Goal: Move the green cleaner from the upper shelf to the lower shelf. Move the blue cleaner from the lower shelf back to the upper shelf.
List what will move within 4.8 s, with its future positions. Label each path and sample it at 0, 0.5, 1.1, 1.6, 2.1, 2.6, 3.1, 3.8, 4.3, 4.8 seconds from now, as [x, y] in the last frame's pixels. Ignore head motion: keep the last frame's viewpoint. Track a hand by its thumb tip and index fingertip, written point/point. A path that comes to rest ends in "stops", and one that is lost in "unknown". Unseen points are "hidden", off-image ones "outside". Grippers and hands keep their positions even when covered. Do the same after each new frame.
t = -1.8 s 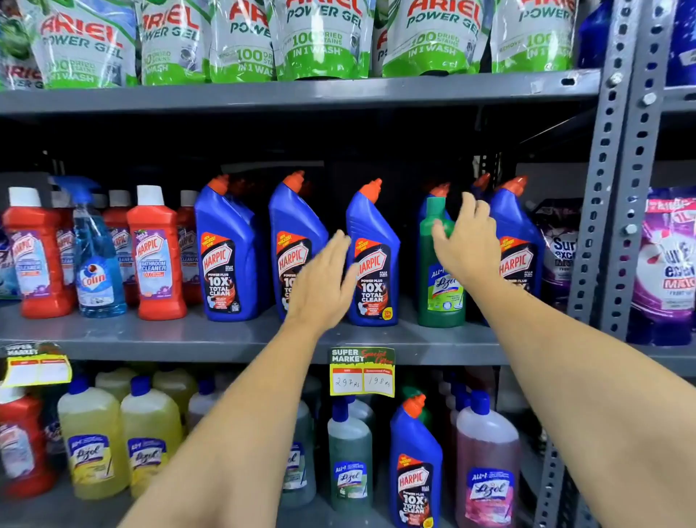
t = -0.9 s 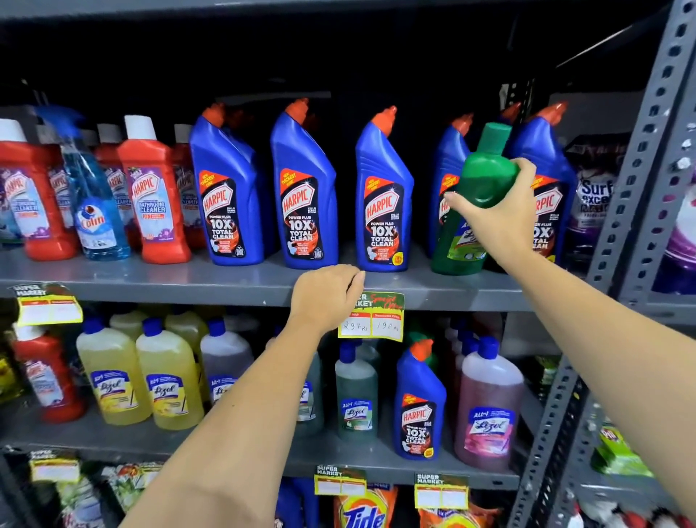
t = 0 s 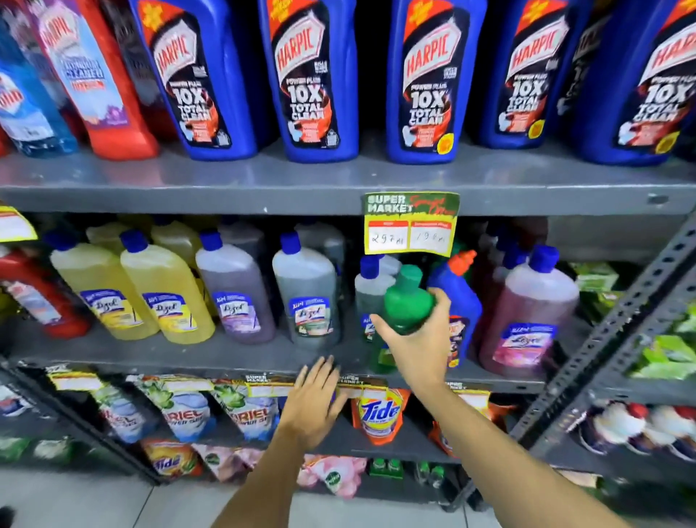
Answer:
green Lizol cleaner bottle: [402, 317] [385, 323] [387, 331] stops
blue Harpic toilet cleaner bottle: [456, 310] [456, 310] [448, 313] [465, 332] outside [586, 22] [569, 27] [557, 33] [561, 28] [541, 67]
left hand: [346, 385]/[336, 370] [346, 392]/[337, 367] [345, 397]/[337, 365] [343, 402]/[338, 370] [380, 182]/[374, 156] [381, 190]/[377, 173] [379, 189]/[376, 170] [380, 187]/[377, 170] [381, 187]/[378, 170] [374, 184]/[372, 168]
right hand: [371, 317]/[421, 288] [355, 338]/[413, 299] [424, 350]/[473, 325] [425, 360]/[474, 338] [551, 218]/[647, 169] [503, 112]/[581, 80] [497, 117]/[655, 36] [483, 129]/[589, 70] [488, 132]/[583, 70] [559, 146]/[615, 108]

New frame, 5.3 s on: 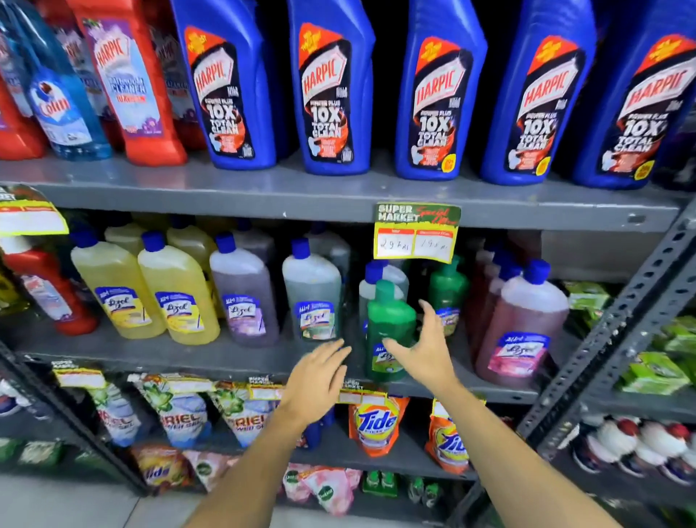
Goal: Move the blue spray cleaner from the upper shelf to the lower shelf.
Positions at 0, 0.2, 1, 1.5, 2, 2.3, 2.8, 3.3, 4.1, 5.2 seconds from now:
green Lizol cleaner bottle: [388, 332] [388, 330] [449, 327] [449, 325] [451, 324] [451, 324] hidden hidden hidden hidden
blue Colin spray bottle: [49, 87] [49, 87] [49, 87] [49, 87] [49, 87] [49, 87] [49, 87] [49, 87] [40, 64] outside
left hand: [344, 366]/[347, 352] [349, 395]/[345, 368] [353, 399]/[346, 365] [353, 401]/[345, 364] [353, 390]/[345, 355] [296, 350]/[285, 313] outside outside outside/[5, 174] [30, 357]/[62, 335]
right hand: [382, 343]/[417, 304] [359, 359]/[404, 323] [424, 349]/[465, 331] [420, 347]/[468, 327] [405, 385]/[424, 362] [333, 298]/[333, 286] [95, 173]/[98, 144] [18, 111]/[17, 86] [16, 91]/[80, 70] [21, 333]/[36, 290]

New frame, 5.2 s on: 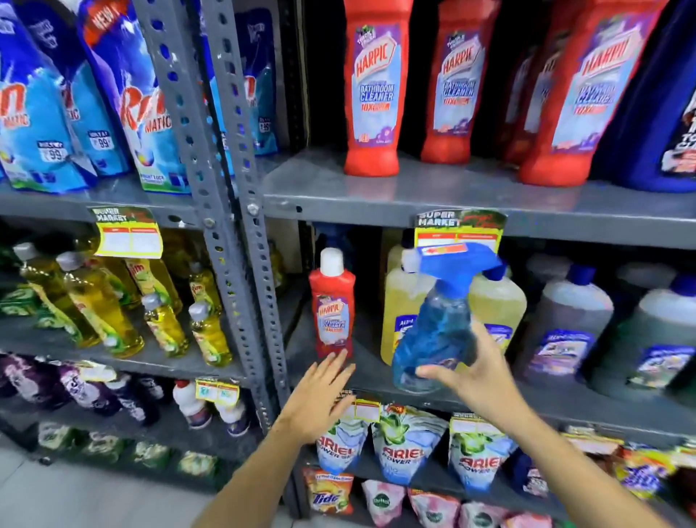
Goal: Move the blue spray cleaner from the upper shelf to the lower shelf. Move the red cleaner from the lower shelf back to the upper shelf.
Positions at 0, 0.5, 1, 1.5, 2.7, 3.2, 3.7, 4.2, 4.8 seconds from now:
blue Colin spray bottle: [437, 324] [416, 331] stops
red Harpic bathroom cleaner bottle: [333, 309] [333, 309] [333, 309] [333, 305] [517, 31] [473, 74] [469, 79] stops
left hand: [355, 392]/[352, 364] [349, 401]/[343, 370] [346, 402]/[343, 369] [344, 401]/[341, 368] [372, 227]/[374, 186] [374, 214]/[377, 193] stops
right hand: [418, 374]/[437, 326] [401, 365]/[422, 330] [420, 374]/[442, 367] [321, 324]/[364, 294] [471, 83]/[516, 34] [455, 103]/[481, 74] [442, 156]/[464, 126] [448, 154]/[452, 126] [445, 150]/[452, 126]

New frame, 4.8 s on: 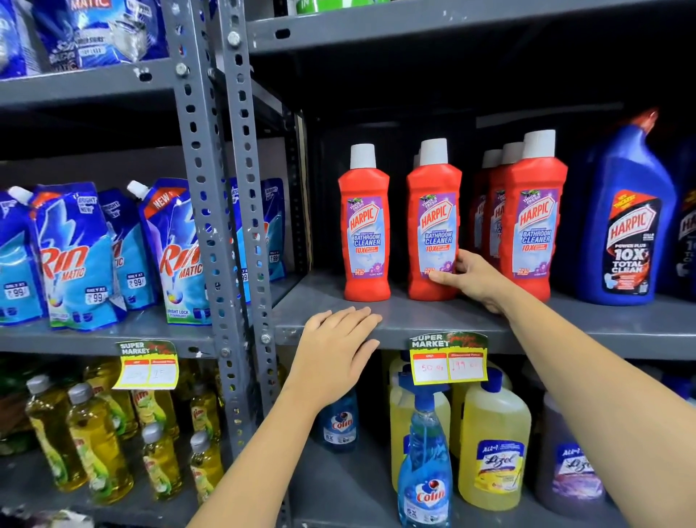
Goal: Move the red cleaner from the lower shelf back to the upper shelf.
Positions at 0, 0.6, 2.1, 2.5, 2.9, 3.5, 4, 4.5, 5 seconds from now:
blue Colin spray bottle: [424, 459] [424, 459] [413, 452] [356, 433] [339, 425] [335, 425] [332, 425] stops
left hand: [372, 339]/[374, 316] [373, 339]/[375, 318] outside/[343, 522] outside/[343, 516] outside/[340, 517] outside/[339, 524] outside/[339, 522] outside/[341, 509] outside/[341, 517]
right hand: [427, 277]/[430, 257] [428, 278]/[436, 256] [411, 486]/[426, 444] [351, 460]/[373, 435] [339, 452]/[353, 423] [332, 451]/[347, 423] [329, 449]/[346, 422] [323, 448]/[343, 421] [323, 450]/[345, 418]

